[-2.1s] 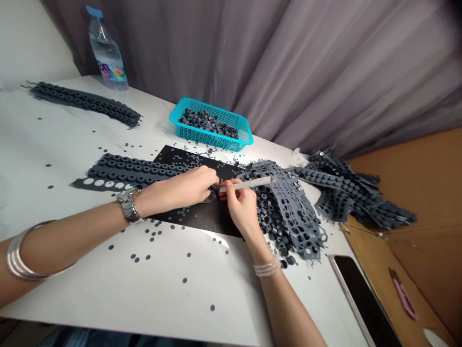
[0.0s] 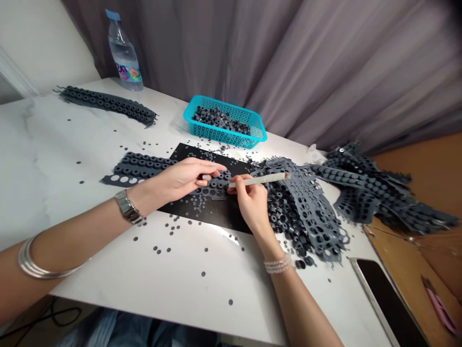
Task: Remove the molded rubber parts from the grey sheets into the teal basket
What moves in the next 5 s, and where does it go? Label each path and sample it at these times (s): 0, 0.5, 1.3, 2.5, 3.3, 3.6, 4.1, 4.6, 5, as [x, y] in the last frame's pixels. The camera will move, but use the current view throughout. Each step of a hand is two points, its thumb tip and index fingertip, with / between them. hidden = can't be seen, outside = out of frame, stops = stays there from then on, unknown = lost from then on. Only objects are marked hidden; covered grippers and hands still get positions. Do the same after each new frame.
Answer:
white stick-shaped tool: [260, 179] [256, 180] [271, 179] [244, 177] [249, 179] [248, 175] [260, 178] [301, 182] [293, 181]
grey molded rubber sheet: [155, 169] [162, 173] [197, 182] [164, 174] [170, 175] [167, 174] [207, 188] stops
small dark rubber ring: hidden hidden hidden hidden hidden hidden [210, 159] [214, 165] [216, 168]
left hand: [219, 170]/[225, 169] [221, 184]/[227, 181] [204, 157]/[204, 156] [216, 181]/[217, 188] [214, 183]/[217, 187] [218, 175]/[219, 177] [209, 159]/[207, 160] [213, 157]/[214, 166] [214, 165]/[213, 163]
right hand: [237, 176]/[230, 185] [234, 177]/[227, 186] [248, 171]/[237, 178] [227, 178]/[220, 186] [227, 178]/[220, 186] [227, 177]/[220, 186] [237, 177]/[230, 187] [274, 170]/[261, 176] [266, 172]/[254, 177]

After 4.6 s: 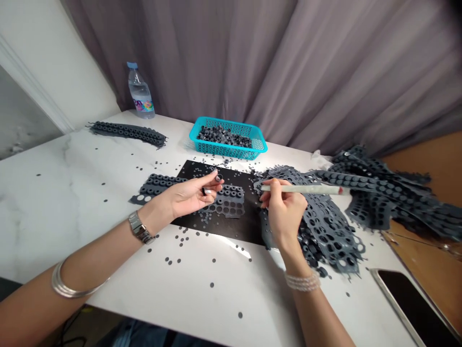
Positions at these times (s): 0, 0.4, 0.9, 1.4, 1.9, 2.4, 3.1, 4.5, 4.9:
white stick-shaped tool: [302, 189] [293, 189] [269, 189] [259, 191] [255, 192] [251, 192] [278, 191] [330, 200] [289, 192]
grey molded rubber sheet: [213, 200] [213, 200] [213, 200] [180, 191] [180, 192] [179, 193] [203, 195] stops
left hand: [216, 171]/[217, 179] [218, 178]/[217, 176] [212, 181]/[219, 170] [221, 201]/[228, 195] [221, 201]/[225, 200] [221, 195]/[223, 200] [212, 173]/[208, 177] [239, 95]/[234, 98] [218, 172]/[215, 177]
right hand: [274, 179]/[263, 185] [267, 181]/[256, 187] [245, 185]/[238, 195] [237, 189]/[230, 197] [233, 193]/[227, 200] [231, 194]/[226, 203] [252, 183]/[244, 191] [299, 177]/[286, 178] [260, 180]/[250, 185]

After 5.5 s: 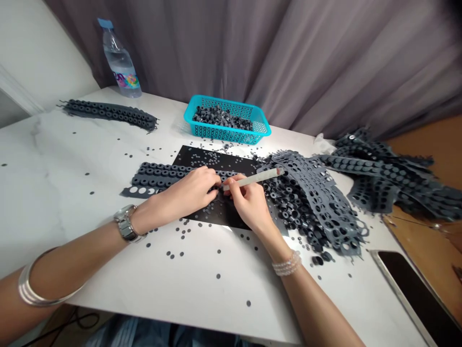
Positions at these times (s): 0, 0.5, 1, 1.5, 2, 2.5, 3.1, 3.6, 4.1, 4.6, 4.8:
white stick-shaped tool: [255, 178] [251, 177] [282, 168] [253, 177] [248, 176] [248, 175] [263, 175] [254, 176] [243, 177] [240, 174] [245, 176]
grey molded rubber sheet: [177, 179] [174, 182] [204, 188] [204, 188] [174, 180] [200, 185] [206, 186] [206, 186] [206, 184] [203, 190] [197, 185]
left hand: [217, 188]/[221, 187] [216, 179]/[218, 184] [201, 166]/[205, 163] [205, 172]/[213, 163] [212, 188]/[216, 187] [203, 162]/[204, 162] [202, 164]/[200, 164] [195, 172]/[205, 159] [206, 187]/[212, 186] [205, 176]/[209, 178] [193, 154]/[192, 154]
right hand: [230, 179]/[224, 188] [228, 180]/[224, 191] [248, 161]/[239, 169] [228, 175]/[221, 187] [224, 177]/[218, 187] [225, 176]/[218, 187] [234, 169]/[227, 185] [227, 172]/[219, 184] [218, 178]/[213, 189] [216, 178]/[212, 189] [221, 174]/[214, 185]

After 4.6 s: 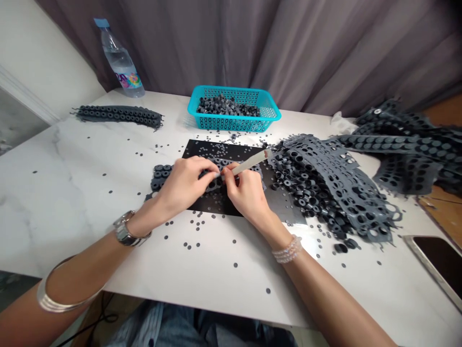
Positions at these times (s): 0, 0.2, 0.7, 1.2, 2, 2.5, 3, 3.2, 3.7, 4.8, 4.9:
white stick-shaped tool: [250, 163] [255, 164] [280, 159] [278, 161] [261, 164] [247, 168] [247, 166] [264, 163] [275, 160] [244, 165] [244, 165]
grey molded rubber sheet: [213, 181] [207, 176] [210, 178] [210, 178] [210, 178] [211, 177] [201, 176] [206, 178] stops
small dark rubber ring: hidden [195, 147] [205, 153] [209, 156] hidden hidden hidden hidden hidden hidden hidden
left hand: [214, 168]/[218, 170] [200, 146]/[199, 147] [206, 153]/[205, 153] [207, 154]/[204, 154] [201, 158]/[206, 147] [210, 180]/[216, 179] [201, 150]/[199, 151] [198, 150]/[195, 152] [202, 150]/[199, 153] [208, 185]/[216, 179] [208, 186]/[217, 181]
right hand: [225, 169]/[222, 180] [230, 164]/[224, 176] [249, 153]/[239, 164] [249, 155]/[240, 167] [231, 162]/[224, 174] [222, 169]/[219, 181] [223, 168]/[218, 178] [235, 159]/[227, 173] [246, 155]/[237, 168] [219, 169]/[215, 180] [219, 169]/[214, 180]

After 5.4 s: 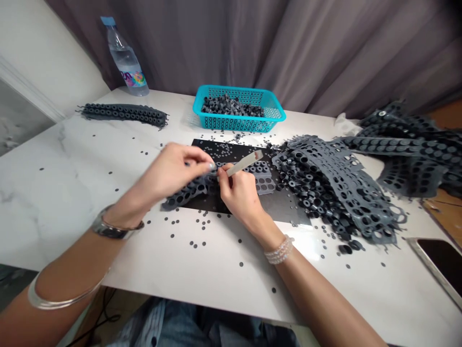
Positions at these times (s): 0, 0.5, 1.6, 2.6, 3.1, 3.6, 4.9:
white stick-shaped tool: [243, 164] [263, 160] [406, 146] [394, 149] [250, 164] [247, 167] [178, 262]
grey molded rubber sheet: [209, 182] [229, 178] [229, 178] [229, 178] [216, 177] [215, 177] [223, 184]
left hand: [210, 165]/[210, 166] [199, 151]/[198, 151] [251, 149]/[243, 150] [209, 25]/[224, 56] [207, 189]/[216, 182] [210, 186]/[216, 189] [192, 146]/[193, 146]
right hand: [220, 170]/[217, 181] [238, 160]/[233, 176] [351, 129]/[328, 138] [341, 129]/[316, 140] [223, 169]/[222, 184] [221, 172]/[221, 190] [178, 231]/[174, 233]

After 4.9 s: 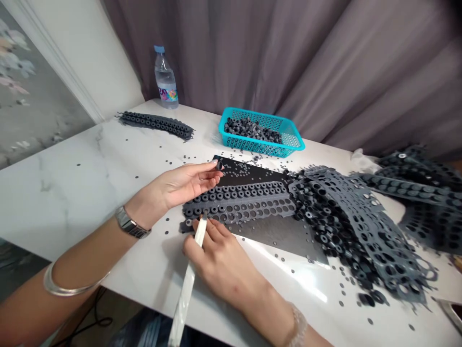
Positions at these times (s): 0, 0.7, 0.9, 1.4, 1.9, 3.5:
white stick-shaped tool: [188, 281] [285, 221] [292, 214] [294, 213] [277, 230] [380, 209]
small dark rubber ring: [219, 167] [217, 162] [217, 165] [221, 169] [236, 186] hidden
left hand: [217, 165]/[219, 165] [214, 162]/[215, 160] [216, 162]/[216, 161] [221, 165]/[220, 165] [232, 183]/[232, 184] [210, 187]/[217, 188]
right hand: [193, 248]/[187, 248] [255, 191]/[243, 180] [259, 187]/[246, 181] [260, 188]/[247, 182] [243, 196]/[240, 198] [359, 175]/[333, 174]

